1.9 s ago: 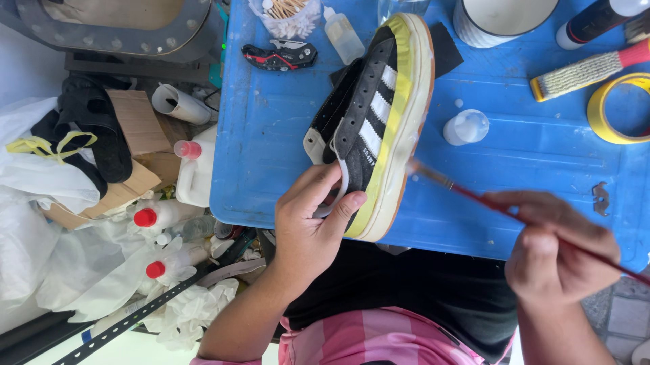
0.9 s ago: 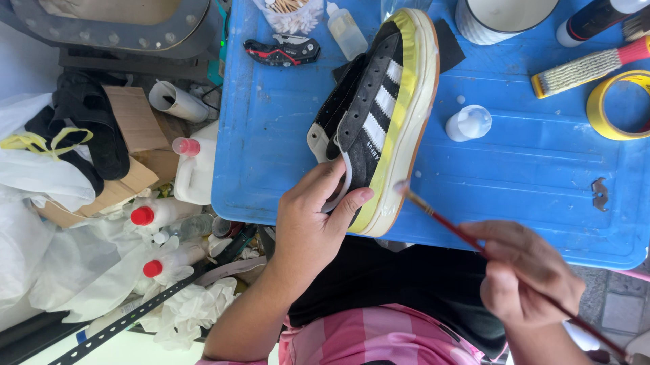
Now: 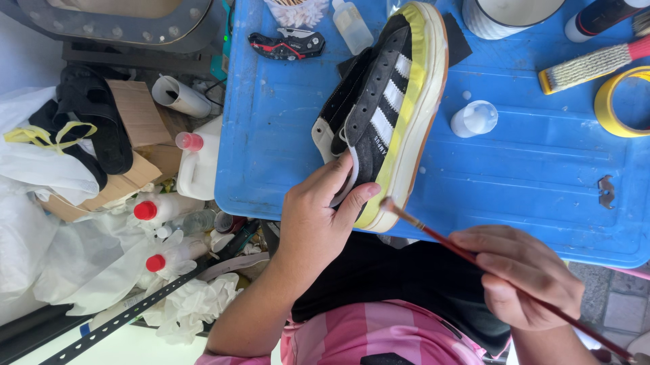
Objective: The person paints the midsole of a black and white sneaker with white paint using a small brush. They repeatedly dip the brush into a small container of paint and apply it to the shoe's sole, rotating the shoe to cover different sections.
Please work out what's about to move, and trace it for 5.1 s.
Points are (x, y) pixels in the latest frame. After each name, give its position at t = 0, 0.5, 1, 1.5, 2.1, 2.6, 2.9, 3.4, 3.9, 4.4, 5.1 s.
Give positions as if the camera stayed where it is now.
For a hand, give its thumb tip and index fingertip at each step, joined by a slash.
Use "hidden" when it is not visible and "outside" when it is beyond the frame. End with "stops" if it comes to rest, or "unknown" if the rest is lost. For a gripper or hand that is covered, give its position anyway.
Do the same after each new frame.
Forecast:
black and white sneaker with yellow tape: (387, 114) (388, 112) (387, 114) (387, 115) (389, 115) (391, 114) (379, 114) (378, 120) (345, 112) (330, 124) (315, 123)
small red-handled paintbrush: (508, 279) (518, 287) (492, 296) (523, 277) (521, 237) (518, 269) (566, 176) (559, 131) (572, 121) (534, 172) (521, 248)
left hand: (380, 188)/(356, 148) (380, 187)/(356, 148) (380, 189)/(356, 149) (379, 189)/(355, 149) (380, 190)/(356, 150) (382, 189)/(358, 148) (362, 192)/(349, 146) (356, 203)/(352, 167) (358, 211)/(345, 179) (366, 208)/(345, 189) (362, 201)/(341, 178)
right hand: (487, 279)/(490, 257) (514, 283)/(515, 260) (484, 296)/(489, 272) (520, 265)/(521, 250) (525, 239)/(526, 225) (507, 263)/(505, 247) (601, 184)/(586, 186) (531, 118)/(542, 130) (607, 112)/(586, 126) (581, 174)/(550, 184) (540, 254)/(532, 237)

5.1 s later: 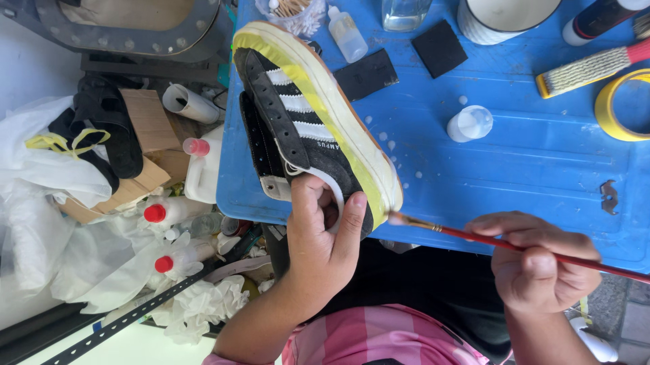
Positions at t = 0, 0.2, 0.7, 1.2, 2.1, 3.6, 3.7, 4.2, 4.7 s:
black and white sneaker with yellow tape: (315, 124) (309, 122) (300, 125) (292, 130) (287, 134) (285, 142) (283, 145) (283, 175) (278, 172)
small red-handled paintbrush: (520, 247) (515, 237) (516, 223) (508, 204) (503, 180) (497, 182) (498, 185) (569, 159) (565, 135)
left hand: (360, 199)/(340, 177) (359, 200)/(337, 180) (352, 202)/(331, 181) (350, 208)/(324, 188) (350, 212)/(322, 192) (356, 215)/(320, 195) (357, 214)/(317, 194) (376, 224)/(290, 186) (378, 222)/(298, 182)
right hand: (539, 254)/(531, 237) (524, 249)/(520, 230) (539, 227)/(529, 211) (529, 207)/(522, 195) (523, 188)/(509, 180) (528, 181)/(503, 188) (526, 184)/(504, 190) (609, 180)/(571, 178) (562, 121)/(554, 135)

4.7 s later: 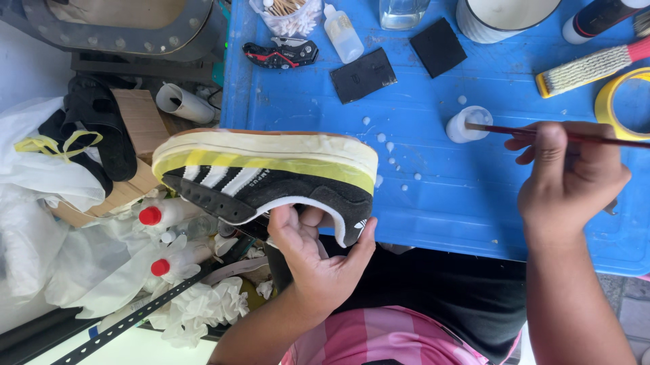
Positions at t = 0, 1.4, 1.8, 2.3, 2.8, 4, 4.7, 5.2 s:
black and white sneaker with yellow tape: (269, 177) (301, 174) (300, 174) (301, 176) (300, 178) (296, 179) (286, 175) (249, 177)
small red-handled paintbrush: (559, 135) (499, 163) (497, 175) (486, 178) (505, 174) (501, 169) (541, 155) (566, 146)
left hand: (372, 226)/(289, 188) (401, 229)/(320, 185) (399, 228)/(319, 186) (400, 229)/(316, 186) (398, 230)/(310, 187) (399, 233)/(317, 192) (382, 230)/(308, 180) (344, 210)/(280, 158)
right hand: (554, 121)/(547, 134) (538, 167)/(511, 173) (536, 175)/(509, 181) (526, 176)/(499, 177) (540, 176)/(513, 183) (538, 170)/(511, 176) (585, 171)/(563, 165) (546, 135)/(560, 143)

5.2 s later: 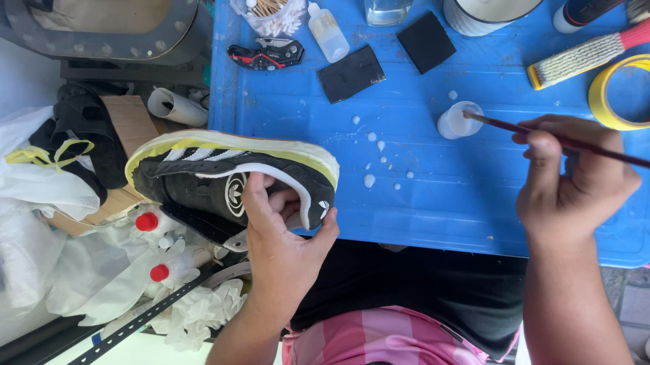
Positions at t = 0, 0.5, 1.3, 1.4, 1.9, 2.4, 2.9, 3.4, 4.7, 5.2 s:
black and white sneaker with yellow tape: (234, 182) (230, 176) (227, 176) (228, 179) (297, 168) (304, 165) (312, 163) (320, 157) stops
small red-handled paintbrush: (559, 140) (547, 117) (512, 153) (483, 157) (439, 163) (445, 163) (442, 159) (452, 175) (466, 169) (467, 252)
left hand: (334, 212)/(265, 161) (337, 202)/(279, 176) (307, 198)/(269, 145) (308, 200)/(265, 136) (318, 188)/(278, 108) (327, 185)/(289, 107) (337, 181)/(299, 107) (347, 166)/(308, 98) (347, 152)/(309, 93) (355, 149)/(310, 90)
right hand: (538, 129)/(553, 136) (583, 116)/(570, 123) (548, 155)/(522, 167) (520, 157)/(499, 164) (477, 160)/(455, 161) (481, 162)/(462, 159) (478, 161)/(459, 158) (490, 182)/(475, 177) (499, 178)/(484, 178) (464, 260)/(487, 242)

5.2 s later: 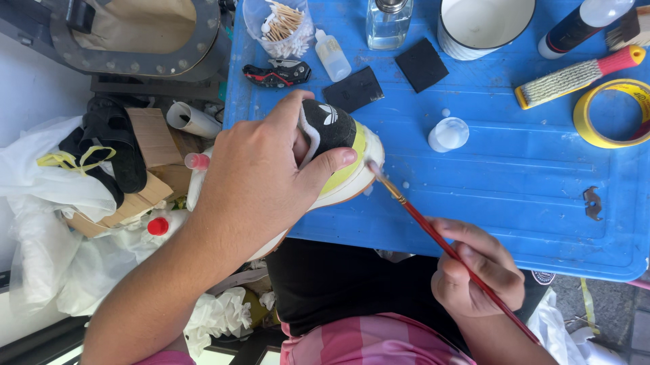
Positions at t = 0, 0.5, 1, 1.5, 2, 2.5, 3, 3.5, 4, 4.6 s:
black and white sneaker with yellow tape: (320, 164) (321, 165) (265, 182) (262, 175) (289, 152) (303, 190) (315, 184) (320, 180) stops
small red-handled paintbrush: (455, 255) (547, 206) (529, 151) (536, 137) (518, 153) (444, 240) (447, 248) (479, 223) (473, 219) (462, 199)
left hand: (351, 157)/(313, 107) (349, 164)/(309, 111) (357, 175)/(317, 117) (348, 166)/(310, 107) (312, 184)/(295, 173) (324, 171)/(309, 161) (334, 163)/(319, 153) (336, 155)/(321, 144) (336, 152)/(321, 148) (345, 146)/(320, 152)
right hand: (452, 262)/(474, 246) (546, 211)/(565, 206) (495, 135)/(509, 144) (560, 130)/(552, 145) (553, 152)/(535, 160) (418, 244)/(447, 224) (431, 255)/(458, 235) (465, 241)/(490, 225) (480, 237)/(502, 225) (469, 223)/(491, 214)

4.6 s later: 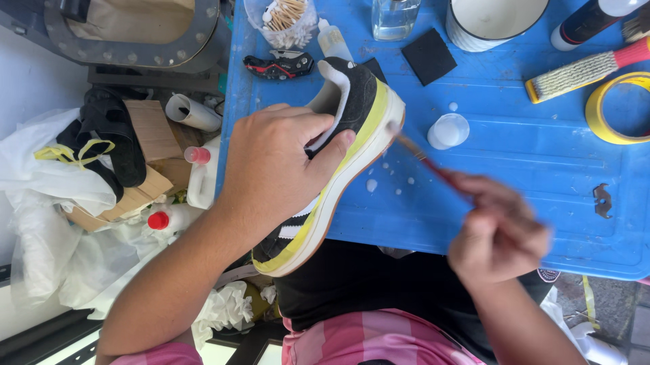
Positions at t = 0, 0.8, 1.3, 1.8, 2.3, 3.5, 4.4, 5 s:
small red-handled paintbrush: (469, 193) (535, 149) (530, 150) (407, 244) (451, 225) (529, 160) (438, 227) (437, 229)
left hand: (350, 137)/(324, 143) (359, 153)/(331, 153) (360, 139)/(336, 129) (359, 127)/(331, 114) (345, 135)/(323, 112) (348, 149)/(327, 139) (350, 141)/(331, 128) (345, 142)/(326, 131)
right hand: (477, 218)/(499, 208) (507, 139)/(521, 144) (573, 150)/(563, 153) (393, 246)/(415, 227) (436, 223)/(459, 205) (553, 156)/(550, 161) (425, 229)/(446, 217) (423, 242)/(441, 225)

